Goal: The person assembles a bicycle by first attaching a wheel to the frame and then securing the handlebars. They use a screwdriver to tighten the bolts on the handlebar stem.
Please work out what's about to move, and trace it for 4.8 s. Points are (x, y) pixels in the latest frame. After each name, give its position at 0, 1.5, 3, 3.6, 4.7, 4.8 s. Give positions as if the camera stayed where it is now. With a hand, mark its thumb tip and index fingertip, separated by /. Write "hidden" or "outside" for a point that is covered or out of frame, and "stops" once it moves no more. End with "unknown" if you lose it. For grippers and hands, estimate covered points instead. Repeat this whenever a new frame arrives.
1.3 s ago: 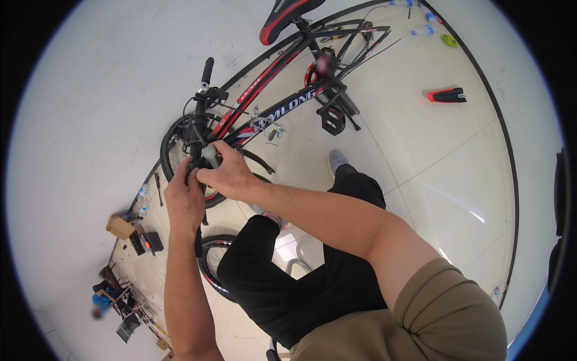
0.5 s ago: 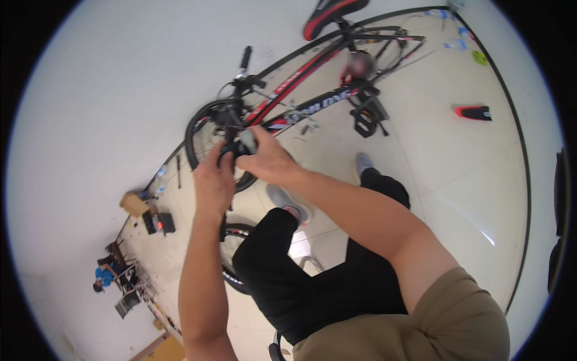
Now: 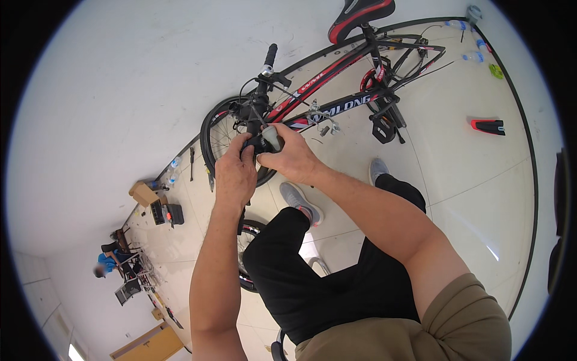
gray-handled screwdriver: (270, 135) (268, 134) (279, 127) stops
right hand: (261, 158)/(262, 133) (258, 157)/(262, 139) (274, 151)/(271, 140) (267, 152)/(269, 130) (275, 157)/(267, 137) (277, 155)/(269, 138)

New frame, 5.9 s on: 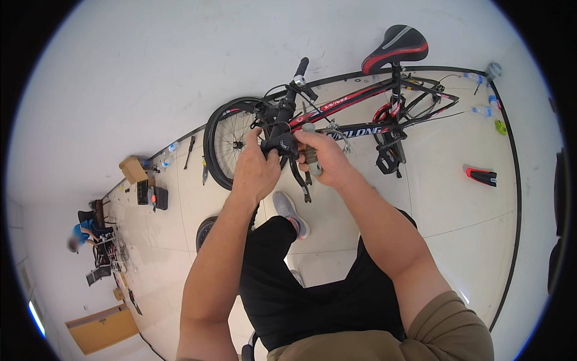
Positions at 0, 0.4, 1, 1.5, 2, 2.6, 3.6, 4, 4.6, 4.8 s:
left hand: (273, 150)/(258, 132) (274, 148)/(260, 147) (273, 146)/(263, 150) (272, 147)/(264, 149) stops

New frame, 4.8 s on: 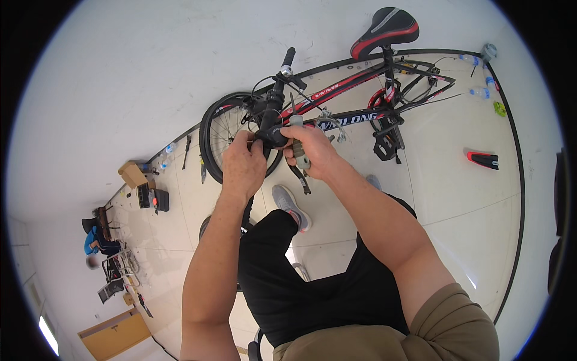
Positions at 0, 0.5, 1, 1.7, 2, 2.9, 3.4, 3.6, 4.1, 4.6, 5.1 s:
gray-handled screwdriver: (297, 129) (297, 130) (294, 125) (264, 150) (264, 148) (283, 129) (298, 127) stops
left hand: (258, 141)/(255, 140) (259, 140)/(256, 140) (258, 140)/(256, 132) (252, 145)/(257, 130) (248, 144)/(257, 128) (255, 141)/(251, 127) (276, 148)/(259, 134) (275, 149)/(258, 132) (272, 147)/(257, 127) (271, 146)/(258, 130) (269, 151)/(256, 128)
right hand: (285, 130)/(285, 136) (284, 130)/(285, 136) (280, 128)/(281, 135) (265, 164)/(255, 129) (264, 163)/(261, 137) (261, 146)/(280, 132) (291, 126)/(286, 133) (288, 125)/(287, 136) stops

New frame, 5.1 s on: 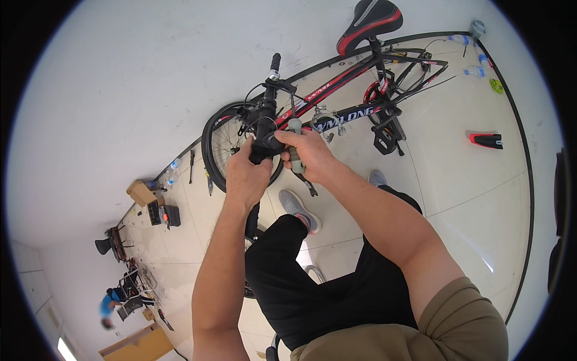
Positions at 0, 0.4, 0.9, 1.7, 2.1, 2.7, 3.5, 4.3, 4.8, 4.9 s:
gray-handled screwdriver: (295, 132) (296, 131) (290, 133) (279, 134) (281, 134) (278, 135) (276, 134) (287, 132) (291, 131) (291, 131)
black and red bicycle frame with handlebars: (332, 104) (333, 104) (331, 104) (339, 104) (340, 104) (338, 105) (343, 101) (330, 105) stops
left hand: (266, 159)/(252, 137) (262, 156)/(249, 142) (263, 147)/(256, 137) (257, 148)/(252, 133) (257, 147)/(252, 132) (256, 148)/(250, 136) (253, 147)/(249, 137) (265, 143)/(257, 134) unknown
right hand: (278, 132)/(281, 139) (279, 131)/(280, 138) (270, 136)/(279, 144) (263, 151)/(269, 151) (264, 150)/(270, 151) (263, 155)/(269, 149) (267, 153)/(272, 144) (280, 154)/(284, 147) (292, 154)/(292, 147) (293, 155)/(294, 148)

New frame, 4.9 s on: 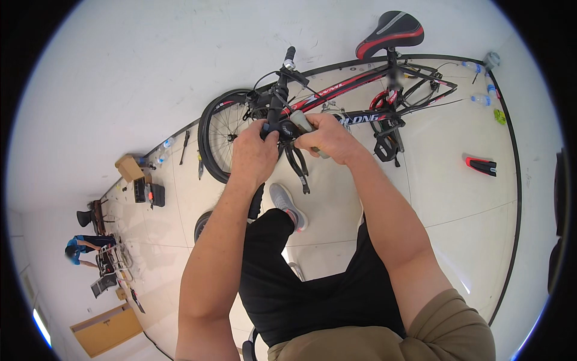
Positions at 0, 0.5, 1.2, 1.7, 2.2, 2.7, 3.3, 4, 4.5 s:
right hand: (298, 145)/(299, 138) (292, 143)/(296, 131) (297, 144)/(297, 134) (291, 145)/(292, 129) (295, 141)/(296, 134) (291, 144)/(293, 132) (291, 129)/(290, 124) (291, 120)/(286, 116) (280, 135)/(287, 133)

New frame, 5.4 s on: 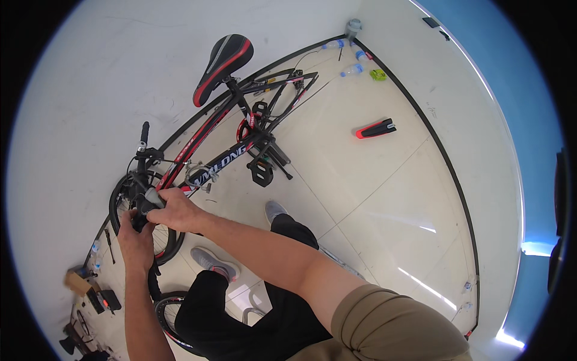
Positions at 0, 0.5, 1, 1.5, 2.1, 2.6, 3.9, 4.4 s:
gray-handled screwdriver: (153, 197) (159, 196) (170, 192) (205, 185) (215, 236) (213, 254) (197, 211) (317, 80)
black and red bicycle frame with handlebars: (206, 152) (190, 161) (189, 162) (190, 164) (173, 168) (162, 188) (194, 163) (187, 158)
left hand: (149, 221)/(137, 213) (157, 221)/(141, 212) (157, 219)/(132, 201) (160, 231)/(133, 209) (183, 213)/(153, 197) (198, 230)/(167, 211) (176, 258)/(172, 258) (159, 261)/(158, 258)
right hand: (152, 218)/(155, 213) (158, 215)/(162, 213) (160, 188)/(161, 196) (198, 174)/(197, 177) (203, 246)/(203, 230) (206, 267)/(204, 256) (187, 234)/(188, 215) (301, 84)/(304, 76)

